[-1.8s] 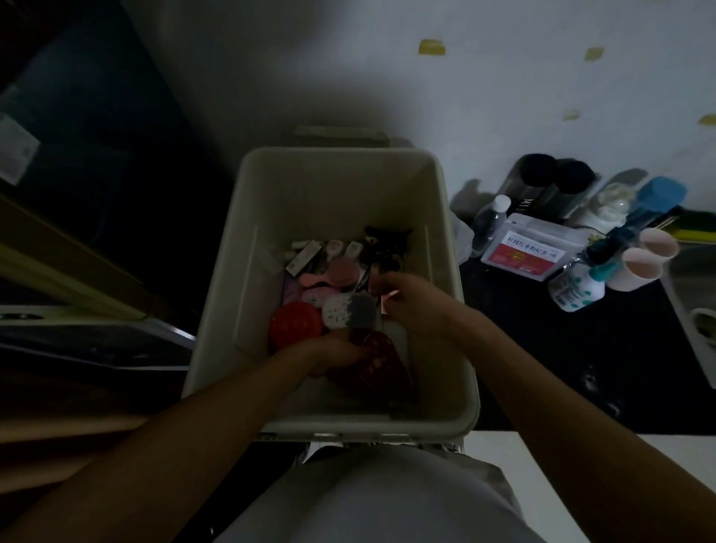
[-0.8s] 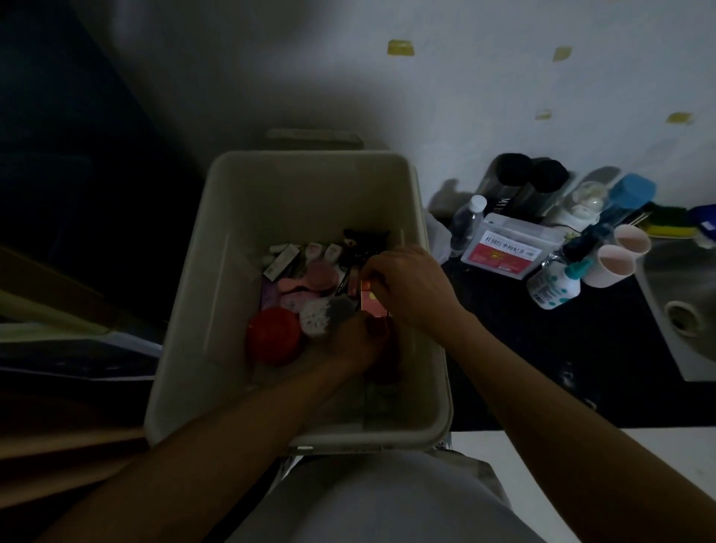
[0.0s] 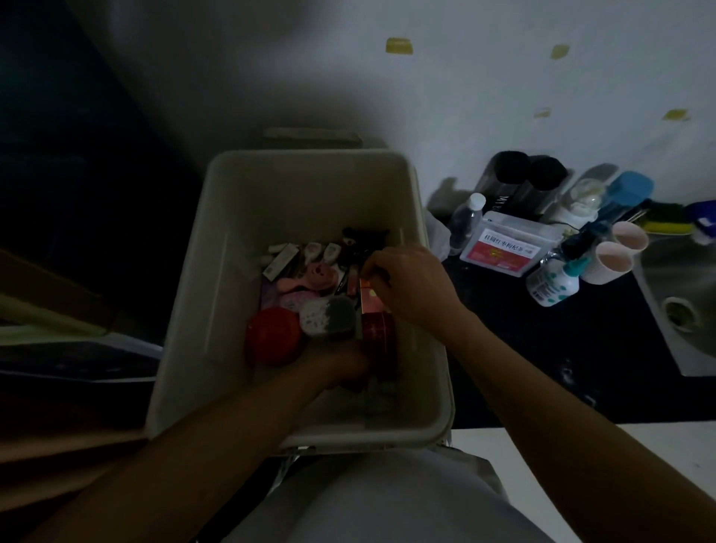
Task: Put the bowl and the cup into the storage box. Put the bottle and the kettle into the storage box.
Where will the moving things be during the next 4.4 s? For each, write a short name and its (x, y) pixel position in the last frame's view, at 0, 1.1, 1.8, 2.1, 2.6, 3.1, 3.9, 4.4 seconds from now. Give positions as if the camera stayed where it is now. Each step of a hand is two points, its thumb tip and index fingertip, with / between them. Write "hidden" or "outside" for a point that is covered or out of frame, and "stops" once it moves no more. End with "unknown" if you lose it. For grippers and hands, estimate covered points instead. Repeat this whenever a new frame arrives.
left hand: (382, 363)/(378, 363) (387, 354)/(383, 350) (376, 336)/(372, 334) (377, 279)/(388, 274) (467, 219)/(467, 186) (550, 247)/(553, 226) (553, 251)/(555, 222) (541, 243)/(546, 221)
right hand: (370, 271)/(365, 273) (373, 271)/(365, 273) (370, 273)/(362, 274) (387, 254)/(371, 244) (488, 230)/(473, 219) (575, 249)/(563, 235) (584, 272)/(573, 257) (572, 264)/(562, 254)

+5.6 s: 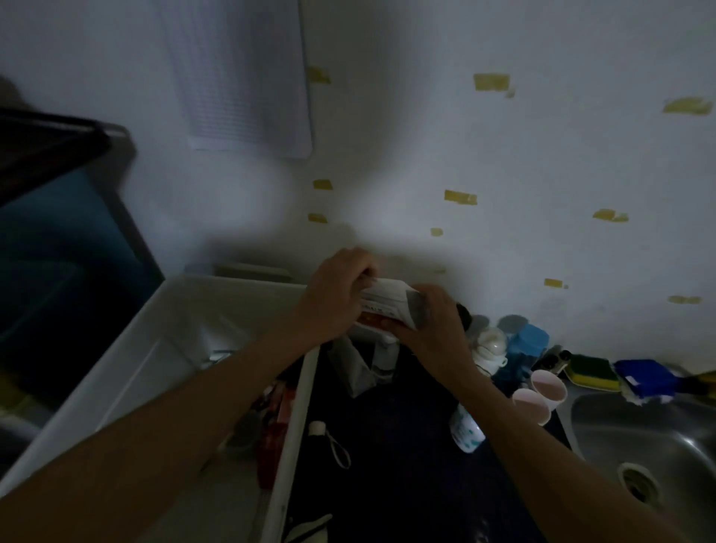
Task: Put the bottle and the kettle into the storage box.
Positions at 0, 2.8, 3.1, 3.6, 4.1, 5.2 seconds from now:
clear plastic case with red label: (387, 306) (227, 372) (227, 372) (216, 368) stops
translucent plastic case of small items: (350, 365) (350, 365) (350, 365) (350, 365) hidden (346, 346)
left hand: (364, 281)/(368, 281) (214, 416)/(209, 375) (214, 405)/(211, 370) (228, 378)/(233, 340) (293, 347)/(295, 304) (335, 367)/(338, 340)
right hand: (385, 324)/(409, 296) (226, 382)/(226, 358) (214, 389)/(221, 355) (221, 366)/(223, 338) (297, 337)/(299, 298) (354, 376)/(348, 358)

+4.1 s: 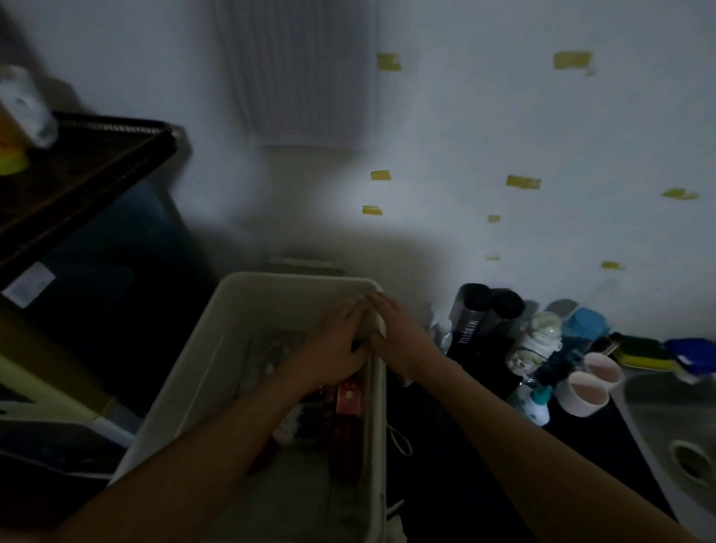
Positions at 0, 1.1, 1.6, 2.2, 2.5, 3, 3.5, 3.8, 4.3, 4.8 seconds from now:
translucent plastic case of small items: hidden (404, 336) (406, 342) (442, 366) (450, 364) (411, 323) (336, 307) (307, 327) (316, 358) (321, 352)
left hand: (368, 340)/(365, 297) (405, 358)/(403, 331) (405, 358)/(402, 340) (420, 356)/(413, 331) (425, 346)/(411, 348) (393, 300)/(380, 296) (323, 299)/(333, 305) (292, 315)/(295, 319) (294, 347)/(297, 349) (295, 337)/(300, 343)
right hand: (372, 330)/(369, 292) (418, 366)/(408, 348) (423, 362)/(415, 348) (459, 340)/(446, 335) (466, 334)/(455, 322) (443, 276)/(432, 267) (372, 255)/(362, 247) (320, 324)/(324, 295) (310, 400)/(323, 349) (307, 393)/(326, 348)

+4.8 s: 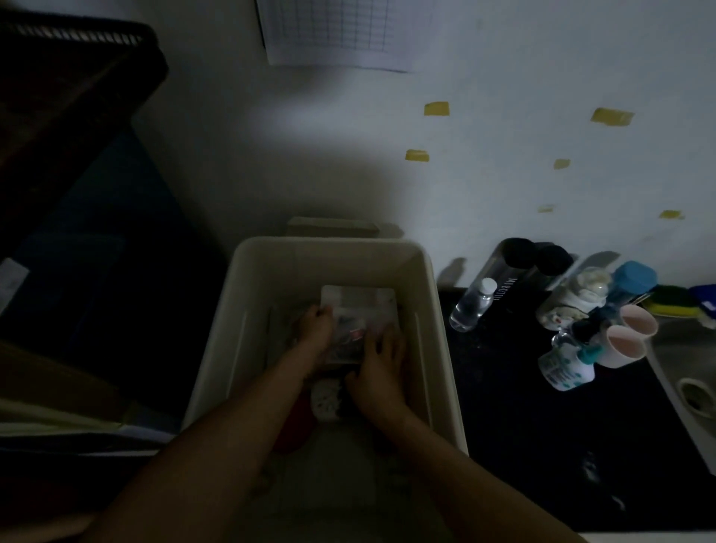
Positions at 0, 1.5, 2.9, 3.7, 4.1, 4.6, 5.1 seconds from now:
pink cup: (619, 346) (619, 346) (619, 346) (619, 346) (619, 346) (620, 344) (603, 346)
left hand: (326, 308)/(329, 313) (347, 359)/(333, 318) (367, 349)/(361, 301) (533, 313)/(536, 282) (617, 336)/(619, 308) (646, 355)/(636, 349) (614, 359)/(602, 348)
right hand: (352, 372)/(368, 321) (354, 369)/(369, 337) (370, 354)/(368, 305) (548, 327)/(543, 291) (626, 342)/(612, 318) (645, 360)/(637, 347) (626, 364)/(622, 337)

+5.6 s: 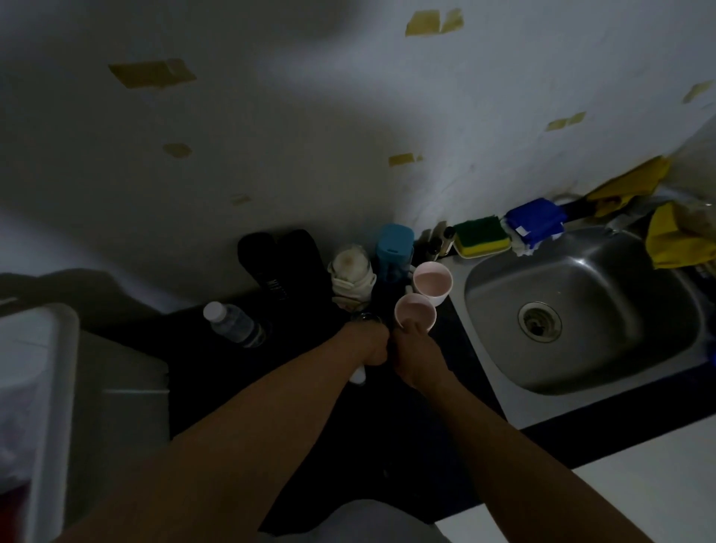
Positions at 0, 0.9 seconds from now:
pink cup: (415, 315) (455, 306)
clear glass cup: (368, 325) (391, 317)
left hand: (380, 353)/(375, 347) (372, 340)/(400, 341)
right hand: (393, 352)/(393, 343) (430, 362)/(422, 352)

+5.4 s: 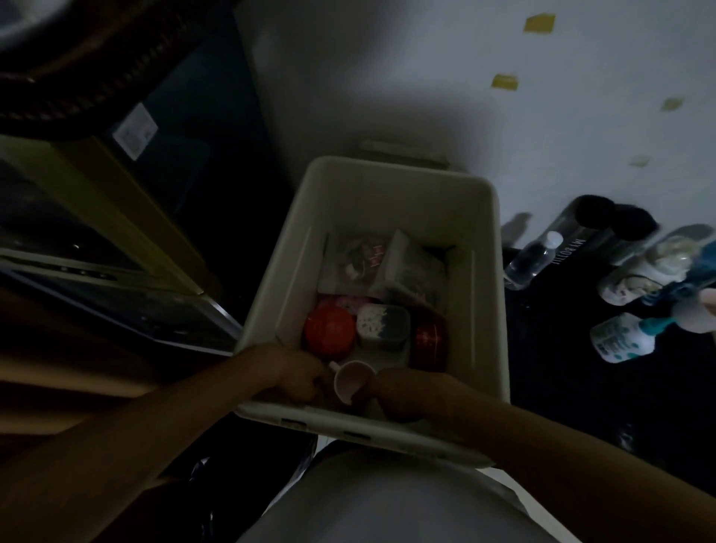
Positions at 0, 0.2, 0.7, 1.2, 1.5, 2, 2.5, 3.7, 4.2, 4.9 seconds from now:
pink cup: (697, 311) (697, 311) (697, 311) (697, 311) (697, 311) (697, 311) (701, 309) (677, 326) (640, 248) (463, 233)
left hand: (318, 395)/(330, 392) (333, 376)/(339, 371) (398, 333)/(409, 320) (536, 286)/(542, 259) (614, 295)/(622, 270) (714, 335)/outside outside outside outside (509, 272)/(495, 199)
right hand: (381, 407)/(348, 398) (371, 390)/(354, 378) (422, 337)/(404, 325) (586, 298)/(559, 277) (657, 318)/(634, 292) outside/(705, 318) outside/(711, 317) outside outside (526, 255)/(528, 229)

